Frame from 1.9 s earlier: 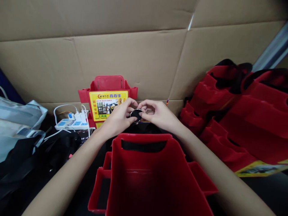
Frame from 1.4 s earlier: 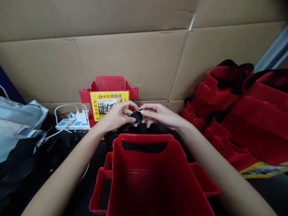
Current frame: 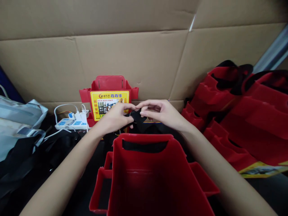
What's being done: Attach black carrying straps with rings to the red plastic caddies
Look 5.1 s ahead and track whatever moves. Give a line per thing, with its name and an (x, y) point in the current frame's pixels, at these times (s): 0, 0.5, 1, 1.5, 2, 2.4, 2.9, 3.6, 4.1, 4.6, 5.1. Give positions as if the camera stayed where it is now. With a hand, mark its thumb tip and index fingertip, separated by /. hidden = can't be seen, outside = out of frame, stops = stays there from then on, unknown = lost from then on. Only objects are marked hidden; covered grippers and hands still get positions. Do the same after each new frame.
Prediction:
black strap with metal rings: (138, 117) (138, 116) (143, 112) (141, 115) (139, 114) (140, 116) (141, 112) (134, 103) (120, 82) (142, 178) (159, 186)
left hand: (135, 119)/(143, 112) (134, 120)/(148, 112) (135, 112)/(136, 112) (139, 114)/(135, 113) (134, 113)/(134, 112) (136, 118)/(134, 116) (128, 114)/(124, 112) (115, 100)/(110, 100) (84, 71)/(77, 72) (139, 140)/(143, 143) (128, 106)/(122, 119)
right hand: (141, 111)/(138, 109) (138, 116)/(132, 110) (137, 113)/(144, 110) (135, 117)/(140, 114) (143, 112)/(145, 116) (142, 113)/(141, 116) (149, 110)/(155, 115) (158, 106)/(157, 106) (171, 90)/(172, 92) (205, 175)/(175, 162) unknown

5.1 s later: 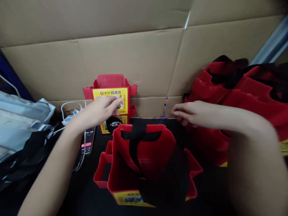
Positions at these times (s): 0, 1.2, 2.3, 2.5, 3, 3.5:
red plastic caddy with yellow label: (148, 166) (148, 166) (148, 156) (157, 135) (161, 114) (159, 112)
black strap with metal rings: (151, 165) (147, 157) (145, 140) (153, 121) (157, 102) (156, 101)
left hand: (125, 100)/(121, 112) (106, 126)/(114, 114) (124, 174)/(133, 148) (144, 147)/(144, 126) (150, 129)/(145, 111) (139, 163)/(143, 149)

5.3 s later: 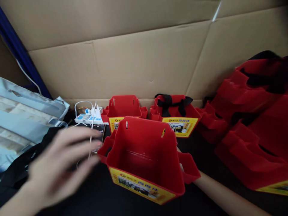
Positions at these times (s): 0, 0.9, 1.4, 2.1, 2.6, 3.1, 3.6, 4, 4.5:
black strap with metal rings: hidden hidden (159, 88) (139, 87) (144, 97) (175, 101) (176, 109) (179, 110) (168, 84)

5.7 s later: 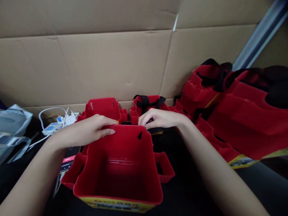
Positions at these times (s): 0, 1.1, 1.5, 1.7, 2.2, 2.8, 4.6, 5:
red plastic caddy with yellow label: (119, 168) (118, 173) (119, 175) (119, 171) (119, 173) (126, 172) (126, 158) (127, 162)
black strap with metal rings: (146, 127) (147, 127) (149, 127) (154, 135) (154, 136) (140, 136) (101, 120) (86, 129)
left hand: (116, 130)/(113, 136) (116, 133)/(119, 136) (115, 133)/(117, 137) (114, 132)/(116, 138) (115, 132)/(114, 137) (140, 140)/(133, 138) (56, 89)/(50, 96) unknown
right hand: (143, 129)/(140, 134) (142, 131)/(137, 137) (144, 134)/(139, 138) (144, 131)/(139, 135) (144, 129)/(136, 133) (144, 131)/(139, 129) (135, 158)/(134, 161) unknown

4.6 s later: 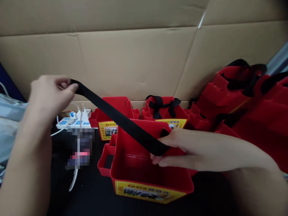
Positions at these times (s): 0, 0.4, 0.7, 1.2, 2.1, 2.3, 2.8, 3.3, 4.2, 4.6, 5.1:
red plastic caddy with yellow label: (148, 162) (150, 167) (152, 170) (152, 173) (153, 170) (157, 175) (158, 176) (154, 178) (154, 182) (154, 183) (151, 182)
black strap with metal rings: (121, 120) (106, 128) (95, 133) (76, 130) (119, 144) (119, 154) (107, 179) (128, 151) (153, 154) (152, 146) (141, 127)

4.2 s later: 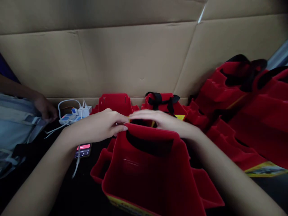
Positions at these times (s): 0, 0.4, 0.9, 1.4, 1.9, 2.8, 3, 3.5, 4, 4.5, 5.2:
red plastic caddy with yellow label: (151, 173) (151, 174) (148, 174) (148, 174) (147, 173) (157, 176) stops
black strap with metal rings: (148, 146) (150, 139) (139, 121) (130, 119) (122, 118) (121, 106) (121, 101) (143, 118) (118, 95) (144, 115) (140, 116)
left hand: (127, 127)/(123, 133) (126, 128)/(122, 134) (131, 120)/(131, 119) unknown
right hand: (145, 126)/(132, 118) (149, 118)/(145, 119) (140, 119)/(139, 119) unknown

